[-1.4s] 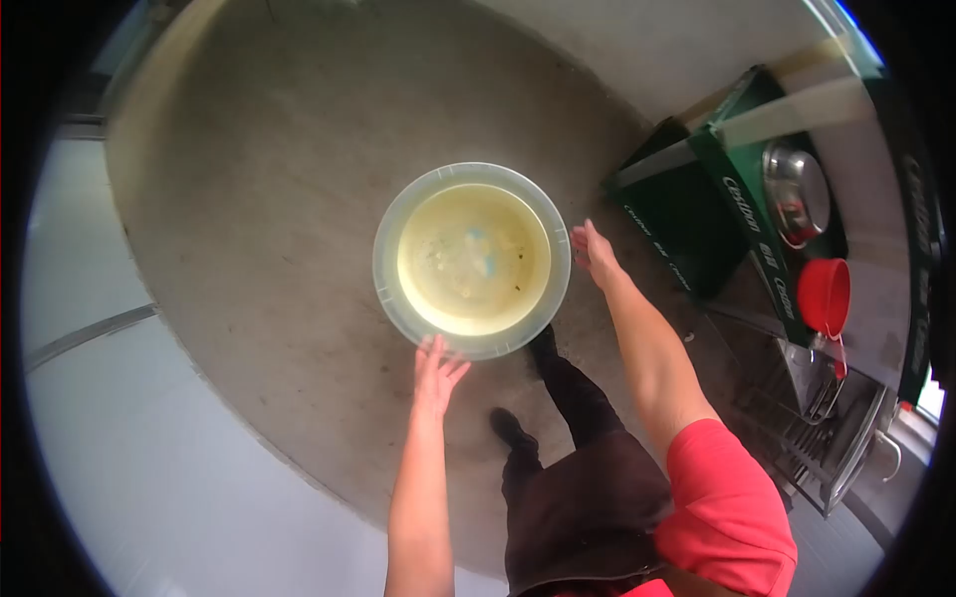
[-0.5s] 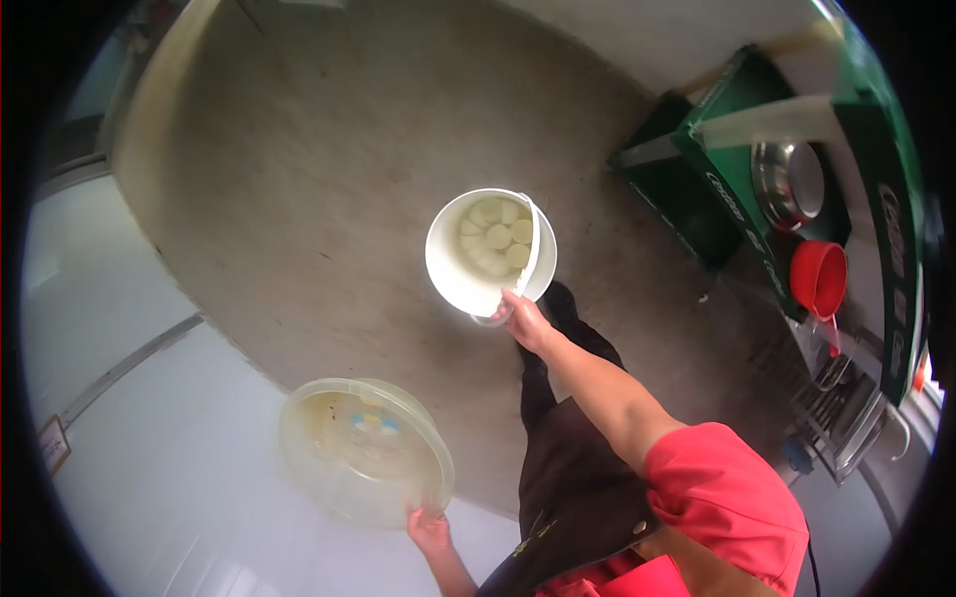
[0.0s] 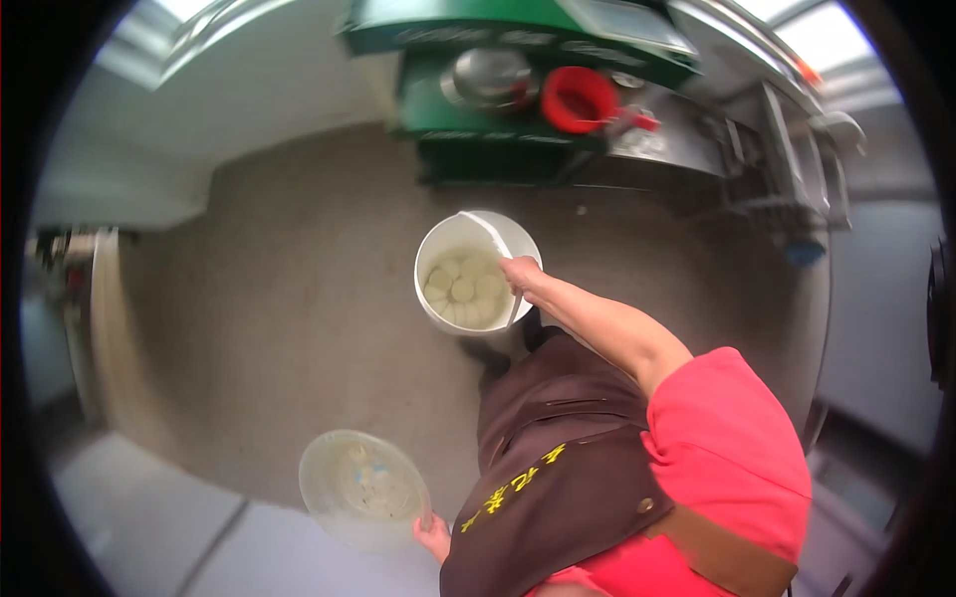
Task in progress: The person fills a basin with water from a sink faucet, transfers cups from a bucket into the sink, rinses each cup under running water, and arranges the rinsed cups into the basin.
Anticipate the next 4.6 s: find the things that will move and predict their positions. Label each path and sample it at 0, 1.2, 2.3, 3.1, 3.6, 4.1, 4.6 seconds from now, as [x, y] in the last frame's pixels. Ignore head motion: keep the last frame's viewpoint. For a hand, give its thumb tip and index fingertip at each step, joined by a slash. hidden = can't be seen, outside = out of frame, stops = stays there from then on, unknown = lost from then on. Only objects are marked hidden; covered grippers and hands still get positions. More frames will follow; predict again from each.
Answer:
translucent plastic basin: [366, 490] [658, 349] [833, 169] [853, 177] [850, 179] [858, 187] [856, 172]
white plastic bucket: [478, 273] [701, 245] [714, 244] stops
left hand: [415, 518]/[418, 508] [690, 406]/[676, 400] [844, 193]/[827, 178] [844, 188]/[838, 181] [843, 184]/[837, 180] [840, 208]/[837, 209] [845, 181]/[838, 178]
right hand: [502, 264]/[505, 272] [711, 261]/[709, 259] [831, 131]/[826, 123] [869, 203]/[864, 203] [867, 194]/[862, 191] [873, 173]/[868, 166] [876, 190]/[872, 183]

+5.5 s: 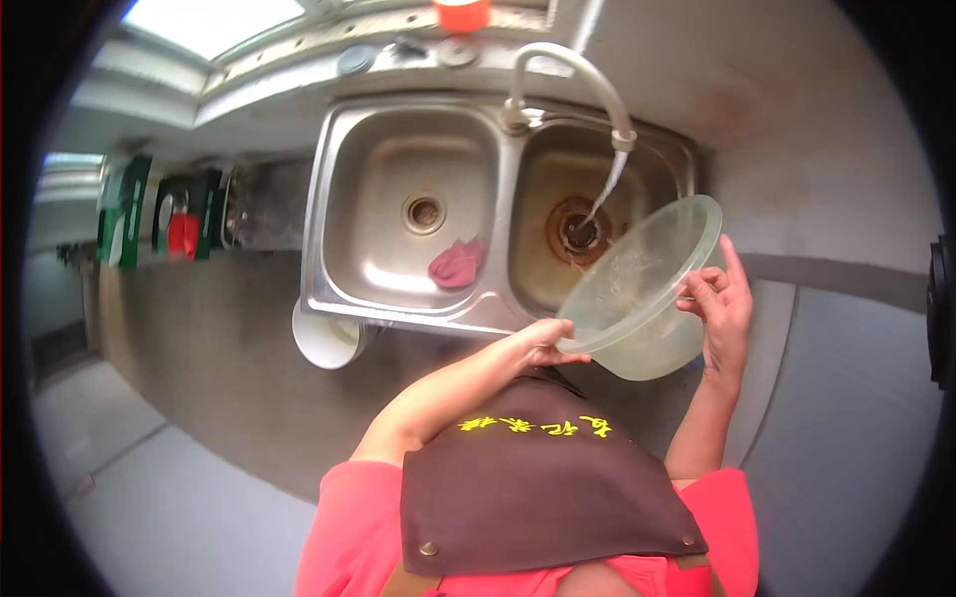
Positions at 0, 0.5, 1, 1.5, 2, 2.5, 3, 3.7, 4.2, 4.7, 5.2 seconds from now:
translucent plastic basin: [642, 290] [489, 322] [254, 397] [303, 461] [318, 484] [292, 459] [290, 437] [268, 418] [269, 397] [267, 405] [297, 417]
white gooseneck faucet: [568, 57] [568, 57] [568, 57] [568, 57] [568, 57] [568, 57] [568, 57] [588, 61] [533, 56] [498, 48] [545, 57]
dark red cloth: [457, 264] [457, 264] [452, 263] [430, 389] [460, 339] [446, 294] stops
left hand: [577, 326]/[582, 328] [430, 360]/[447, 354] [270, 457]/[267, 448] [328, 492]/[338, 485] [341, 516]/[350, 509] [310, 491]/[318, 485] [301, 468]/[309, 464] [289, 444]/[298, 441] [284, 429]/[298, 424] [285, 433]/[295, 426] [316, 445]/[323, 441]
right hand: [694, 280]/[715, 240] [478, 483]/[430, 393] [448, 272]/[453, 264] [435, 405]/[432, 399] [449, 359]/[454, 348] [407, 400]/[411, 393] [351, 321]/[352, 321] [540, 106]/[546, 101] [510, 138]/[533, 129] [384, 72]/[402, 74] [270, 354]/[271, 341]

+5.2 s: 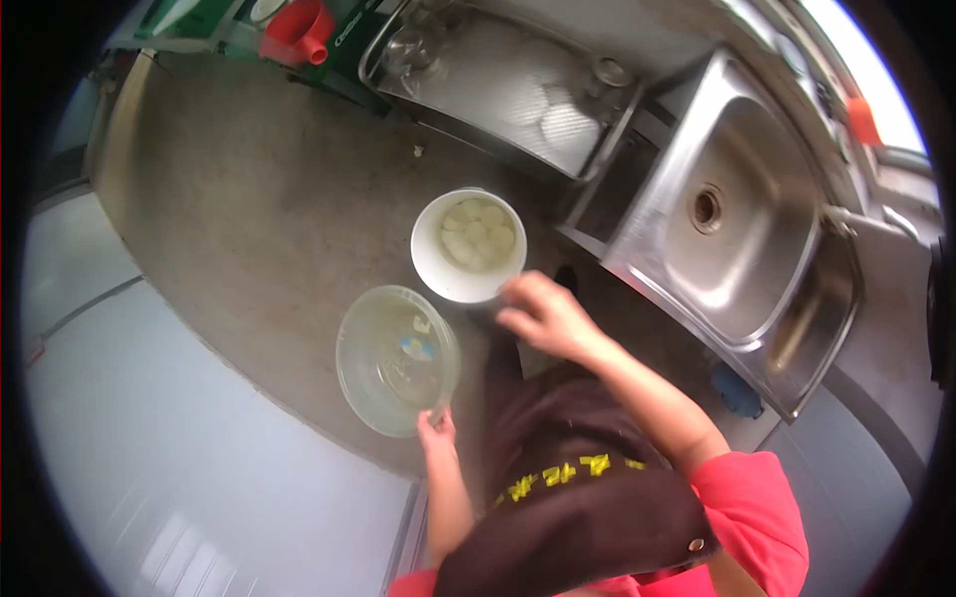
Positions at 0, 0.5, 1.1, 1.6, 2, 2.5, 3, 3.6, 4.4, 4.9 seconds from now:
translucent plastic basin: [397, 361] [416, 352] [418, 360] [411, 383] [398, 376] [425, 349] [424, 350] [416, 351] stops
bunch of three white cups: [487, 233] [484, 226] [482, 247] [442, 263] [738, 212] [708, 203] hidden hidden hidden hidden
left hand: [426, 411]/[432, 403] [447, 388]/[449, 382] [453, 397]/[454, 388] [442, 420]/[452, 409] [433, 419]/[446, 406] [459, 402]/[465, 390] [448, 400]/[450, 396] [436, 382]/[438, 382] stops
right hand: [518, 311]/[518, 286] [476, 238]/[495, 225] [486, 247]/[485, 238] [452, 263]/[441, 260] [738, 228]/[736, 204] [709, 213]/[716, 194] [483, 252]/[483, 239] [475, 239]/[464, 221] [485, 229]/[480, 219] [480, 226]/[476, 222]

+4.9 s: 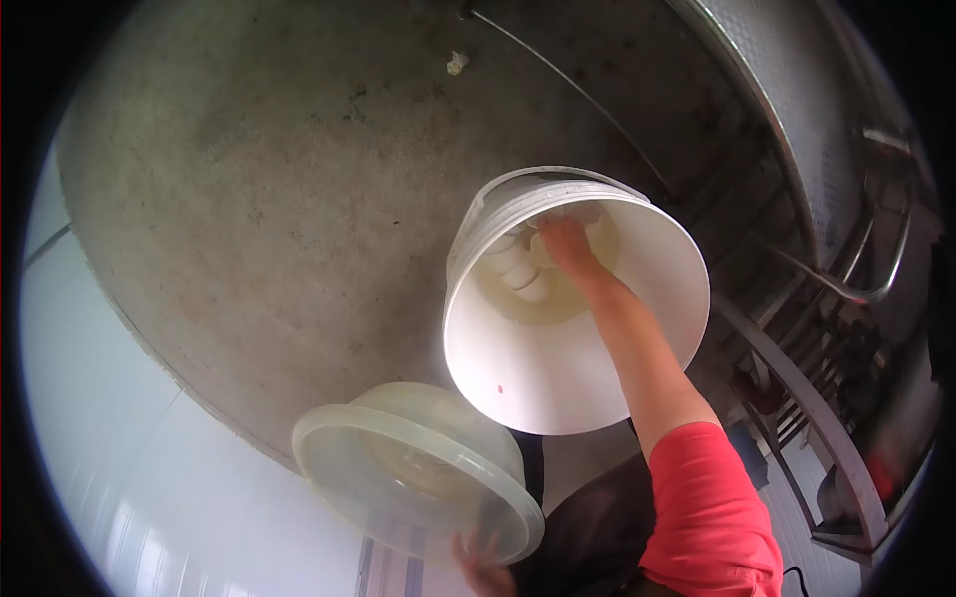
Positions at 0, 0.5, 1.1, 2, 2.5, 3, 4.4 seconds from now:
translucent plastic basin: [420, 472] [437, 488] [444, 558] [513, 572] [472, 547] [433, 502] [435, 487]
bunch of three white cups: [547, 231] [549, 324] hidden [888, 364] stops
left hand: [472, 551]/[460, 532] [482, 560]/[479, 543] outside/[494, 580] outside/[532, 587] outside/[505, 585] [470, 587]/[455, 562] [463, 569]/[447, 549]
right hand: [550, 232]/[541, 222] [567, 344]/[552, 319] unknown

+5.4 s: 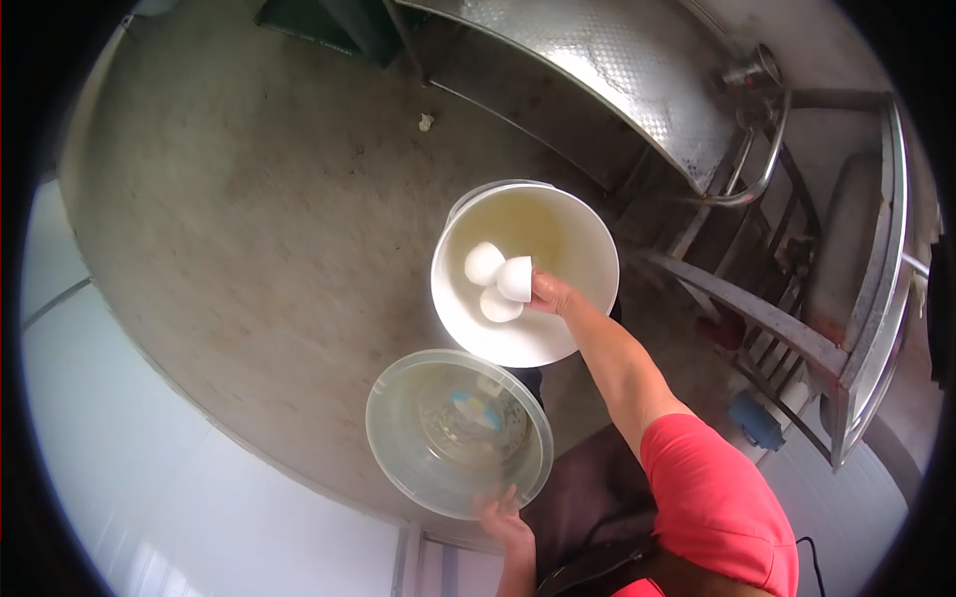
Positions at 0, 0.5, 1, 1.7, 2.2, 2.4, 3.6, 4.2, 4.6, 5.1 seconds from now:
translucent plastic basin: [460, 434] [458, 435] [463, 448] [487, 470] [505, 457] [477, 440] [470, 432] [497, 386] [526, 334] [529, 293]
bunch of three white cups: [500, 281] [565, 340] [915, 327] [884, 239] hidden hidden hidden [896, 265] [896, 265] hidden
pair of white cups: hidden hidden [505, 263] [505, 263] [505, 263] [505, 263] [527, 303] [906, 242] [865, 217] hidden
left hand: [494, 504]/[479, 493] [494, 512]/[491, 495] [497, 542]/[487, 519] [538, 546]/[533, 529] [523, 534]/[499, 519] [502, 513]/[484, 499] [497, 504]/[490, 491] [517, 493]/[500, 471] [546, 445]/[522, 427] [519, 385]/[489, 379]
right hand: [515, 278]/[506, 273] [591, 354]/[573, 333] [914, 342]/[913, 317] [870, 265]/[883, 249] [760, 236]/[762, 216] [530, 268]/[520, 255] [542, 300]/[519, 294] [903, 263]/[901, 254] [855, 257]/[862, 227] [894, 291]/[896, 255]

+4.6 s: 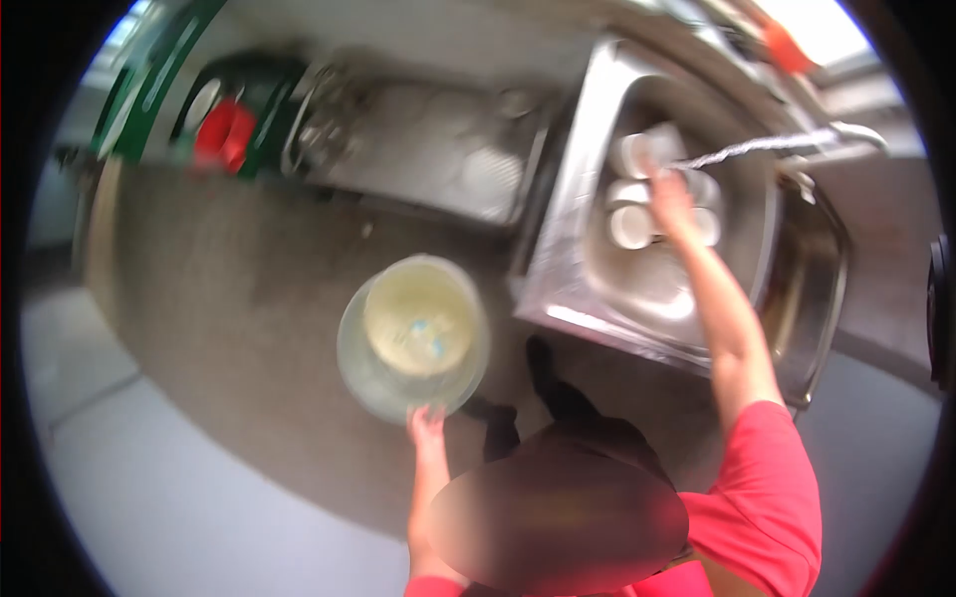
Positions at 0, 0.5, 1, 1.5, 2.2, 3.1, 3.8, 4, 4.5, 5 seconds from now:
translucent plastic basin: [412, 343] [419, 319] [407, 317] [418, 316] [290, 314] [185, 263] stops
white plastic bucket: [423, 315] [423, 315] [423, 315] [422, 313] [309, 311] [206, 263] [206, 255] stops
left hand: [426, 407]/[417, 400] [410, 374]/[403, 377] [352, 342]/[361, 342] [364, 337]/[367, 331] [248, 347]/[258, 344] [170, 296]/[174, 296] [173, 330]/[174, 329] [198, 378]/[207, 381] [255, 275]/[259, 266] [658, 117]/[676, 135]
right hand: [656, 192]/[646, 162] [549, 214]/[581, 177] [451, 251]/[467, 248] [455, 267]/[449, 275] [302, 264]/[303, 269] [180, 229]/[184, 236] [370, 336]/[388, 333] [410, 478]/[446, 499] [595, 535]/[592, 535] [754, 170]/[757, 173]

